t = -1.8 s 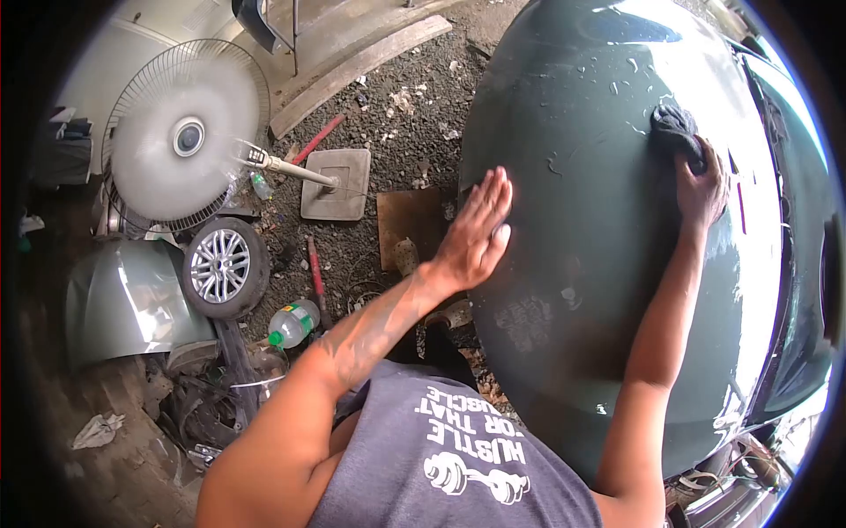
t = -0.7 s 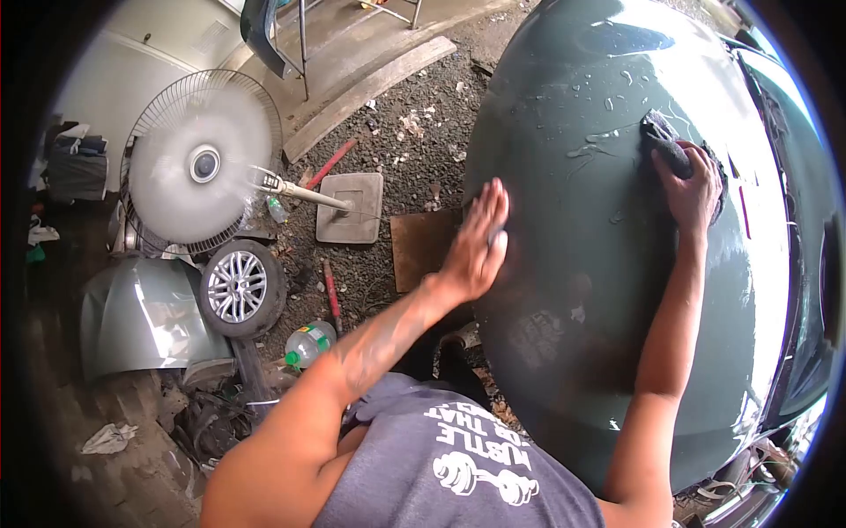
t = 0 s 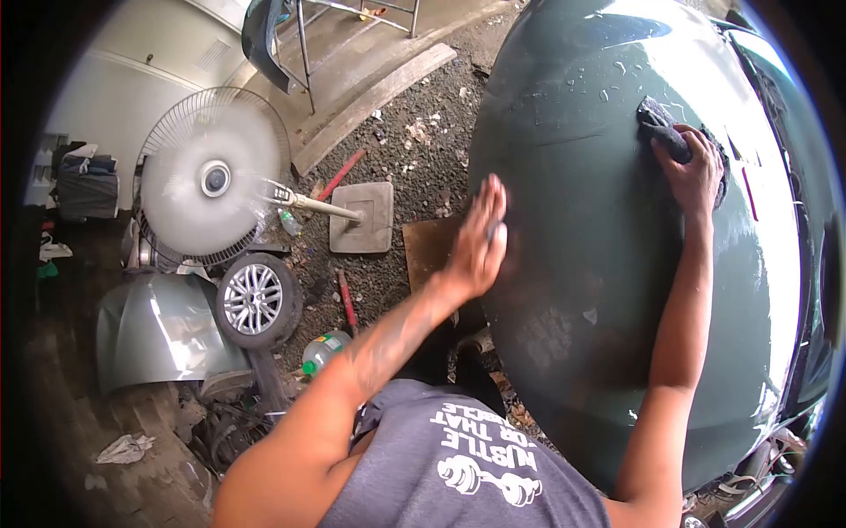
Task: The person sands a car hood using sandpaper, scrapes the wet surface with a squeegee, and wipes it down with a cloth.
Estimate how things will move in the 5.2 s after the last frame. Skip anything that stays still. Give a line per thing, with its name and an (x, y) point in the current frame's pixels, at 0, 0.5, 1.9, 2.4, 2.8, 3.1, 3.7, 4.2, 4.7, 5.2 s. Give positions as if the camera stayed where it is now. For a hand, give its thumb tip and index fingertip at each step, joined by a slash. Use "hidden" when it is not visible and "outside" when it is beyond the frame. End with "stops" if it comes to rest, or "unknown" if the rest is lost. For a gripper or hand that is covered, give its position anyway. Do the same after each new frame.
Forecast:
blue-gray sandpaper: (492, 230) (509, 208) (521, 247) (497, 159) (491, 162) (488, 174) (488, 216) (510, 139) (529, 214) (523, 228)
left hand: (501, 213)/(500, 171) (515, 206)/(511, 162) (527, 236)/(539, 194) (509, 177)/(506, 137) (499, 181)/(495, 145) (497, 189)/(489, 152) (498, 211)/(491, 170) (520, 160)/(514, 120) (540, 197)/(543, 155) (535, 221)/(542, 175)

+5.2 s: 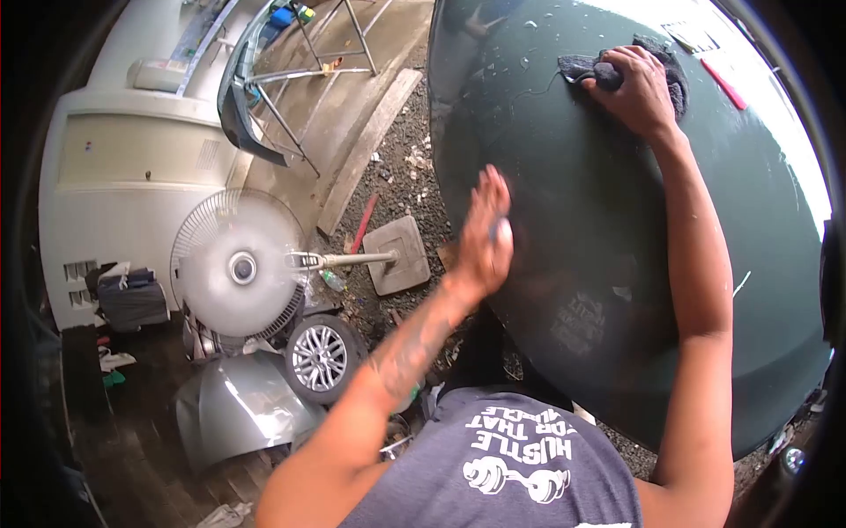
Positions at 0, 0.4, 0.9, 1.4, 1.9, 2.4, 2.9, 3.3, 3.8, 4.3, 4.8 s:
blue-gray sandpaper: (496, 227) (478, 216) (452, 166) (507, 286) (487, 271) (498, 292) (532, 279) (532, 242) (504, 167) (542, 300) (517, 276)
left hand: (503, 216)/(494, 170) (485, 216)/(474, 175) (465, 178)/(448, 148) (509, 262)/(492, 219) (500, 279)/(476, 239) (499, 278)/(475, 241) (537, 271)/(524, 223) (539, 238)/(516, 187) (517, 175)/(499, 136) (541, 274)/(535, 221) (522, 269)/(510, 221)

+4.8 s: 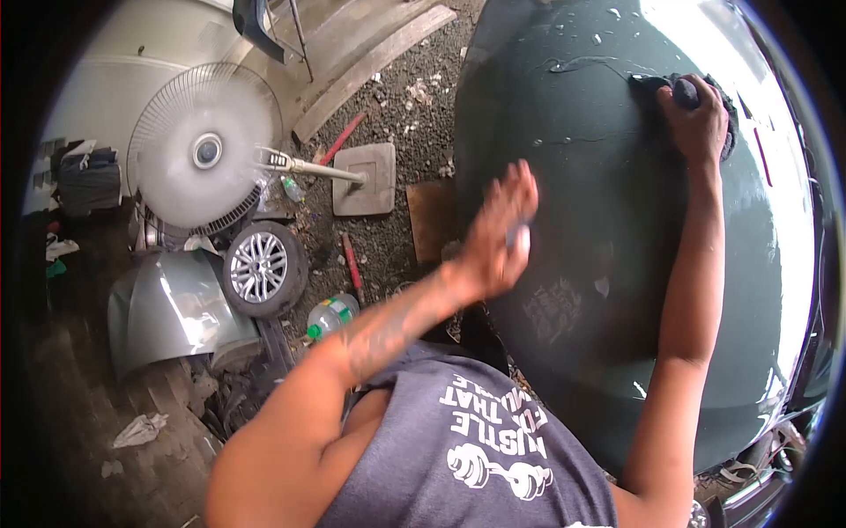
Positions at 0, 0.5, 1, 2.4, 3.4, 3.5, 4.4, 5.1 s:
blue-gray sandpaper: (516, 232) (478, 130) (506, 250) (480, 133) (538, 244) (520, 186) (518, 83) (478, 103)
left hand: (523, 227)/(527, 174) (490, 157)/(486, 115) (510, 236)/(505, 185) (491, 151)/(473, 112) (540, 227)/(543, 172) (527, 181)/(535, 130) (526, 110)/(525, 68) (490, 125)/(483, 87)

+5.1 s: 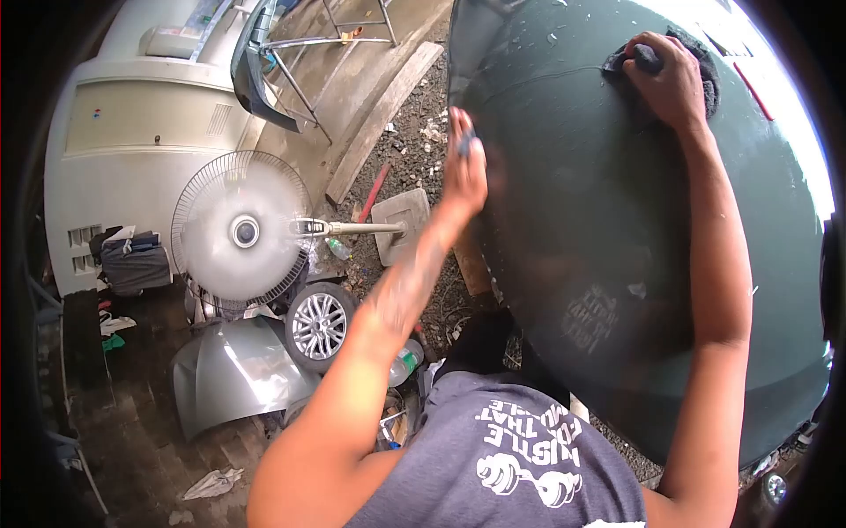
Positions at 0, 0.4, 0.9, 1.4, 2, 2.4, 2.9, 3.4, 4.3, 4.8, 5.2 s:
blue-gray sandpaper: (467, 143) (463, 149) (485, 215) (477, 142) (490, 193) (488, 212) (485, 170) (487, 105) (507, 227) (508, 175) (504, 134)
left hand: (483, 161)/(467, 125) (478, 164)/(458, 134) (487, 200)/(473, 163) (488, 154)/(479, 114) (500, 180)/(488, 135) (496, 195)/(488, 147) (495, 175)/(493, 130) (500, 116)/(484, 81) (515, 206)/(507, 154) (524, 179)/(518, 129) (517, 147)/(503, 101)

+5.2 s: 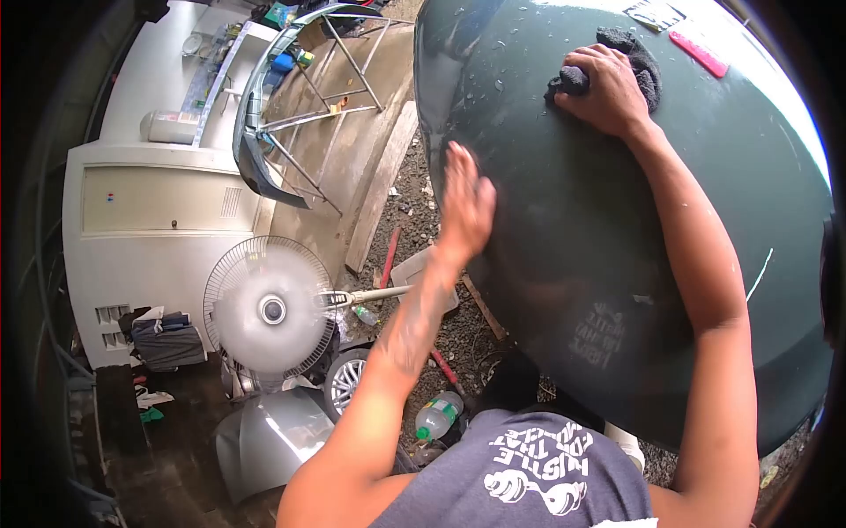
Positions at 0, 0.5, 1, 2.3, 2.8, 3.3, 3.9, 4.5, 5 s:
blue-gray sandpaper: (477, 189) (467, 190) (496, 286) (460, 209) (478, 270) (461, 211) (476, 264) (456, 240) (486, 272)
left hand: (491, 198)/(470, 158) (479, 191)/(467, 155) (500, 274)/(481, 231) (469, 210)/(454, 175) (484, 262)/(472, 218) (474, 217)/(466, 174) (477, 248)/(462, 211) (468, 243)/(452, 214) (493, 265)/(470, 228)
right hand: (562, 95)/(567, 61) (563, 92)/(567, 57) (566, 91)/(568, 54) (570, 91)/(565, 69) (571, 89)/(566, 66) (562, 104)/(568, 85) stops

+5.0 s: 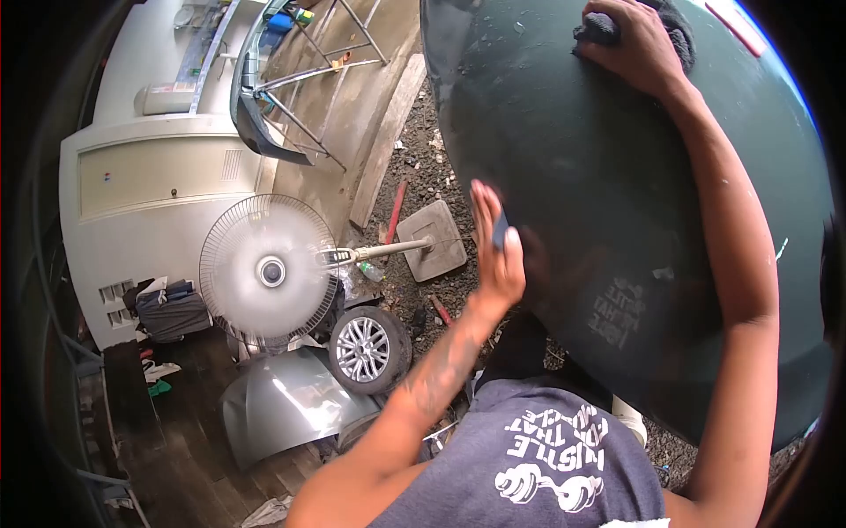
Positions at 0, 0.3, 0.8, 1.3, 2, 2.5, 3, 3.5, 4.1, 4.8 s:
blue-gray sandpaper: (501, 231) (519, 247) (530, 220) (492, 109) (500, 130) (536, 212) (544, 253) (486, 108) (518, 224) (521, 223)
left hand: (508, 223)/(483, 181) (520, 223)/(503, 173) (543, 213)/(524, 158) (513, 129)/(495, 85) (523, 157)/(502, 109) (551, 213)/(528, 159) (549, 238)/(535, 184) (505, 127)/(494, 86) (521, 205)/(516, 154) (522, 204)/(511, 153)
right hand: (591, 46)/(600, 27) (591, 48)/(595, 24) (594, 40)/(598, 29) (594, 36)/(600, 22) (595, 37)/(593, 24) (593, 40)/(591, 20) (590, 50)/(581, 15) stops

